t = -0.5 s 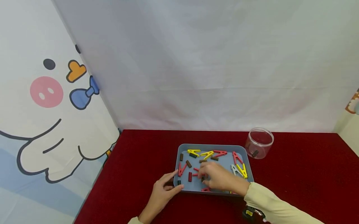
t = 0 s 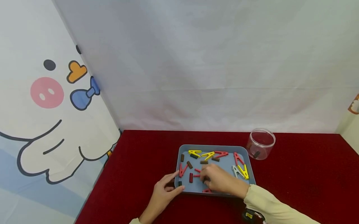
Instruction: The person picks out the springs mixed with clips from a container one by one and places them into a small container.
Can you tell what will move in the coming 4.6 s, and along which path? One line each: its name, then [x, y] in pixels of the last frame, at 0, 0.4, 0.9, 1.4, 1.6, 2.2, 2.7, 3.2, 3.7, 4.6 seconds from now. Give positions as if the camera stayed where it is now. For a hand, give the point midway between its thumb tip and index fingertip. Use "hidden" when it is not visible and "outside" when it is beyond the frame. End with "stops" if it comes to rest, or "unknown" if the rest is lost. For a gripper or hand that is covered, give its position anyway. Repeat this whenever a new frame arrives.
brown coil spring: [204, 180] [205, 180] [206, 181] [208, 182] [209, 182] [211, 180] [214, 179] [217, 176] [222, 172] [228, 166]
right hand: [199, 178] [202, 177] [204, 176] [206, 177] [207, 177] [208, 176] [210, 175] [214, 172] [219, 170] [225, 164]

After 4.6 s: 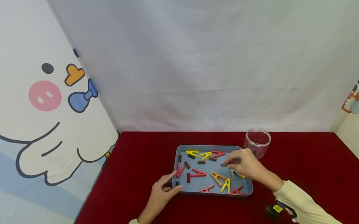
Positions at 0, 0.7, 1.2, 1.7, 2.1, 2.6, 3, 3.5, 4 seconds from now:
brown coil spring: [224, 165] [228, 162] [230, 160] [233, 157] [236, 154] [240, 152] [241, 150] [245, 147] [248, 143]
right hand: [221, 163] [225, 161] [227, 159] [230, 156] [233, 154] [237, 150] [238, 149] [241, 146] [244, 143]

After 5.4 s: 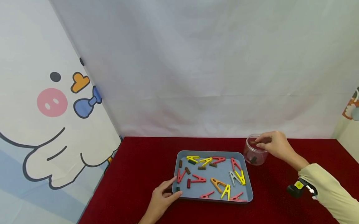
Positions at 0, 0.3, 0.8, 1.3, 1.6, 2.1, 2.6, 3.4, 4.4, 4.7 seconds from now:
right hand: [250, 142] [250, 141] [251, 140] [250, 140] [249, 139] [242, 139] [237, 142] [228, 148] [219, 154] [216, 155]

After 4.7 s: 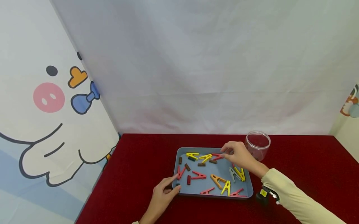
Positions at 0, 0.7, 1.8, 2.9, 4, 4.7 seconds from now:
brown coil spring: [213, 161] [213, 161] [213, 160] [214, 163] [224, 164] [231, 161]
right hand: [216, 152] [212, 156] [209, 160] [210, 162] [218, 162] [226, 160]

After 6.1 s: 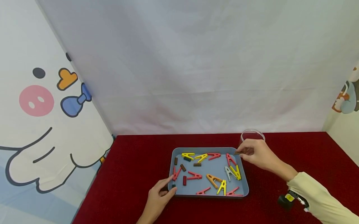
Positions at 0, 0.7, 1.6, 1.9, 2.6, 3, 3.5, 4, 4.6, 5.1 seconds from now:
brown coil spring: [238, 153] [241, 148] [247, 141] [248, 140] [252, 140] [250, 140] hidden hidden hidden hidden
right hand: [233, 152] [235, 148] [243, 141] [244, 140] [247, 138] [246, 137] [246, 138] [243, 137] [234, 140] [224, 145]

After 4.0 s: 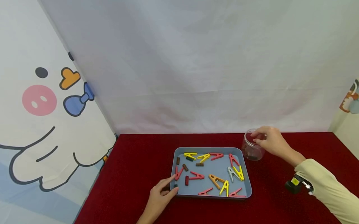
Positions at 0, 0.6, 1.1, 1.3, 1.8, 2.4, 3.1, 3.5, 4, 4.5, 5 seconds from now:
right hand: [247, 137] [237, 140] [227, 145] [222, 147] [214, 152] [209, 156] [204, 159] [202, 160] [199, 163] stops

